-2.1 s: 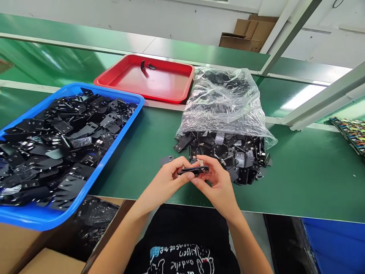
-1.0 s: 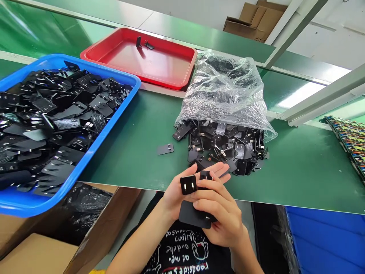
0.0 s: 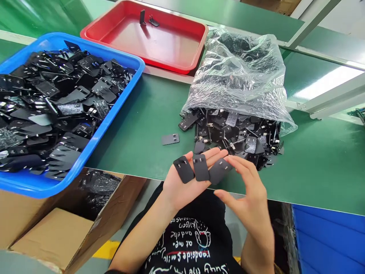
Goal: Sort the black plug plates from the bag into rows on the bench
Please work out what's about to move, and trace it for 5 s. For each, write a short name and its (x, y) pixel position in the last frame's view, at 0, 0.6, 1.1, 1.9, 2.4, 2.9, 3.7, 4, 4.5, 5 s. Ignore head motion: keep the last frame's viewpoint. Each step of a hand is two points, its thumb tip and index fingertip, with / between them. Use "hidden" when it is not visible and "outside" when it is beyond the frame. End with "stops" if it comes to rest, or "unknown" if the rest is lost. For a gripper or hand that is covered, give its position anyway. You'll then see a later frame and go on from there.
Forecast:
black plug plate: (184, 169) (180, 163) (189, 70) (207, 79) (202, 63) (204, 64) (207, 65) (206, 62) (206, 70) (213, 71)
black plug plate: (201, 167) (197, 165) (218, 78) (228, 100) (225, 85) (230, 79) (238, 68) (237, 65) (234, 73) (242, 74)
black plug plate: (220, 170) (213, 161) (249, 69) (273, 71) (260, 70) (285, 67) (267, 67) (268, 65) (263, 70) (271, 73)
left hand: (195, 154)/(217, 149) (193, 148)/(216, 149) (213, 46)/(244, 54) (226, 54)/(269, 57) (219, 43)/(265, 20) unknown
right hand: (218, 182)/(227, 159) (224, 159)/(216, 152) (262, 66)/(268, 31) (281, 54)/(279, 29) (225, 96)/(248, 25) (233, 97)/(254, 32) (251, 99)/(280, 26) (249, 100)/(279, 32) (249, 99)/(272, 38) (255, 103)/(274, 47)

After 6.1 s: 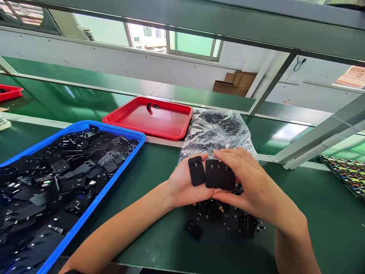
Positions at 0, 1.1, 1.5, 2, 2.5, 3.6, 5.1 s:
black plug plate: (197, 170) outside outside outside (143, 231) (133, 242) hidden
black plug plate: (213, 174) outside outside outside (174, 224) (168, 232) hidden
black plug plate: (228, 176) outside outside outside (296, 257) (227, 262) hidden
left hand: (210, 158)/(231, 162) (212, 270)/outside (212, 271)/outside (210, 267)/outside (156, 215)/(185, 204) (147, 222)/(180, 210) (45, 190)/outside
right hand: (214, 191)/(211, 157) (288, 250)/(278, 250) outside/(276, 257) outside/(215, 273) (285, 265)/(310, 252) (207, 254)/(212, 227) (173, 158)/(173, 157)

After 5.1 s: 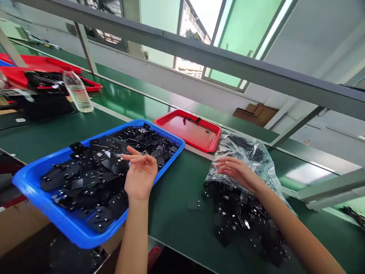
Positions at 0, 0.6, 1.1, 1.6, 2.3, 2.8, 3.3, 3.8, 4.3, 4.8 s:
black plug plate: (194, 205) (196, 205) (224, 234) (232, 234) (242, 252) (235, 237) (225, 224) (219, 223) (226, 234) (230, 237)
black plug plate: hidden (227, 222) (253, 245) (256, 247) (268, 259) (260, 247) (243, 231) (237, 228) (249, 241) (252, 245)
black plug plate: hidden hidden hidden hidden hidden hidden (262, 246) (253, 250) (267, 246) (266, 250)
left hand: (134, 159)/(127, 150) (204, 209)/(204, 203) (236, 232)/(240, 230) (254, 246)/(256, 239) (254, 257)/(267, 256) (250, 252)/(261, 244) (238, 241)/(245, 232) (232, 238)/(241, 226) (241, 253)/(252, 241) (245, 257)/(255, 245)
right hand: (225, 161)/(221, 161) (230, 234)/(227, 220) (250, 244)/(248, 234) (251, 260)/(260, 239) (257, 271)/(273, 240) (251, 266)/(266, 228) (257, 248)/(260, 235) (247, 246)/(248, 239) (279, 254)/(274, 256) (275, 261)/(272, 266)

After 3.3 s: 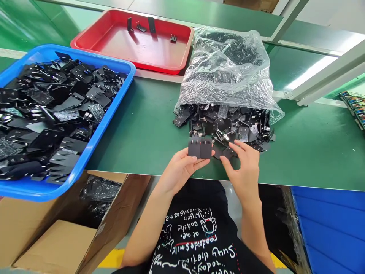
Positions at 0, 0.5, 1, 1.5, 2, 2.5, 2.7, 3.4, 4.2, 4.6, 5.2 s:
black plug plate: (194, 147) (187, 147) (191, 156) (195, 157) (197, 158) (197, 155) (199, 156) (192, 152) (93, 152) (92, 150) (123, 145)
black plug plate: (206, 148) (199, 147) (206, 156) (209, 157) (213, 158) (209, 154) (212, 155) (202, 148) hidden hidden hidden
black plug plate: (229, 153) (222, 158) (232, 152) (229, 156) (224, 156) (222, 157) (227, 157) (212, 143) (138, 142) (130, 46) hidden
left hand: (200, 157)/(209, 147) (194, 157)/(203, 144) (197, 168)/(210, 154) (200, 170)/(212, 157) (203, 168)/(213, 158) (201, 166)/(210, 157) (206, 163)/(213, 157) (199, 155)/(206, 148) (95, 149)/(111, 144) (91, 148)/(113, 143) (125, 140)/(138, 134)
right hand: (224, 156)/(228, 145) (217, 157)/(219, 151) (242, 155)/(238, 157) (236, 162)/(233, 166) (221, 166)/(226, 158) (227, 164)/(224, 161) (232, 166)/(229, 161) (211, 147)/(214, 143) (143, 151)/(133, 144) (133, 65)/(134, 58) (153, 119)/(153, 121)

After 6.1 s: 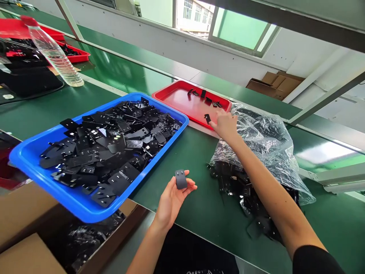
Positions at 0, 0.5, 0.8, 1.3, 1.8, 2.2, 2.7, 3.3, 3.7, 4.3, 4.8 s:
black plug plate: (181, 180) (206, 205) (224, 219) (230, 191) (216, 206) (103, 149) hidden hidden hidden hidden hidden
black plug plate: hidden hidden hidden hidden hidden hidden hidden (217, 182) (208, 195) (202, 210) (212, 209)
black plug plate: hidden hidden hidden hidden hidden hidden (265, 227) (235, 221) (230, 222) (212, 215) (221, 211)
black plug plate: hidden hidden hidden hidden hidden hidden hidden (233, 198) (233, 198) (234, 197) (238, 206)
left hand: (177, 175)/(190, 173) (192, 193)/(220, 192) (210, 204)/(240, 209) (216, 205)/(238, 197) (213, 200)/(218, 197) (111, 150)/(90, 131) (223, 194)/(227, 185) (216, 192)/(209, 178) (202, 195)/(209, 185) (206, 225)/(207, 192) (215, 220)/(217, 194)
right hand: (211, 122)/(213, 118) (231, 189)/(219, 180) (221, 237)/(221, 195) (230, 203)/(227, 175) (227, 238)/(225, 200) (253, 236)/(247, 217) (259, 236)/(257, 226) (239, 233)/(232, 224) (235, 231)/(231, 223) (231, 218)/(225, 207) (228, 242)/(224, 222)

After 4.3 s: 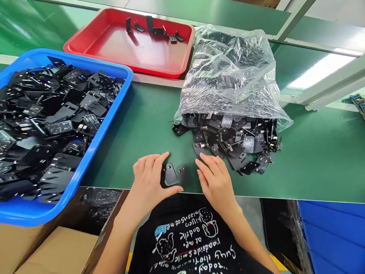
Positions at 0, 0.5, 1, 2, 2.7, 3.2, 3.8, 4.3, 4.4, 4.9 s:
black plug plate: (170, 175) (179, 171) (183, 168) (158, 167) (148, 165) hidden hidden hidden hidden (156, 166)
black plug plate: (183, 175) (189, 169) (183, 169) (168, 168) (168, 168) (167, 174) hidden hidden hidden hidden
black plug plate: (201, 151) (205, 159) (209, 167) (177, 173) (177, 173) (177, 180) hidden hidden hidden hidden
black plug plate: hidden (194, 181) (194, 181) (194, 181) (194, 181) (194, 181) (194, 181) (199, 177) (196, 174) (205, 169)
black plug plate: hidden hidden hidden hidden hidden (211, 190) (210, 180) (212, 180) (207, 176) hidden
left hand: (180, 184)/(171, 157) (187, 178)/(182, 155) (192, 177)/(188, 156) (169, 179)/(163, 152) (151, 168)/(154, 156) (175, 184)/(174, 153) (194, 193)/(190, 161) (198, 183)/(194, 165) (192, 181)/(192, 163) (200, 180)/(201, 161)
right hand: (199, 172)/(193, 164) (197, 193)/(192, 179) (198, 194)/(197, 178) (198, 175)/(203, 171) (193, 198)/(181, 191) (213, 188)/(210, 189) (203, 183)/(204, 166) (209, 177)/(207, 169) (206, 178)/(205, 166) (231, 170)/(227, 164)

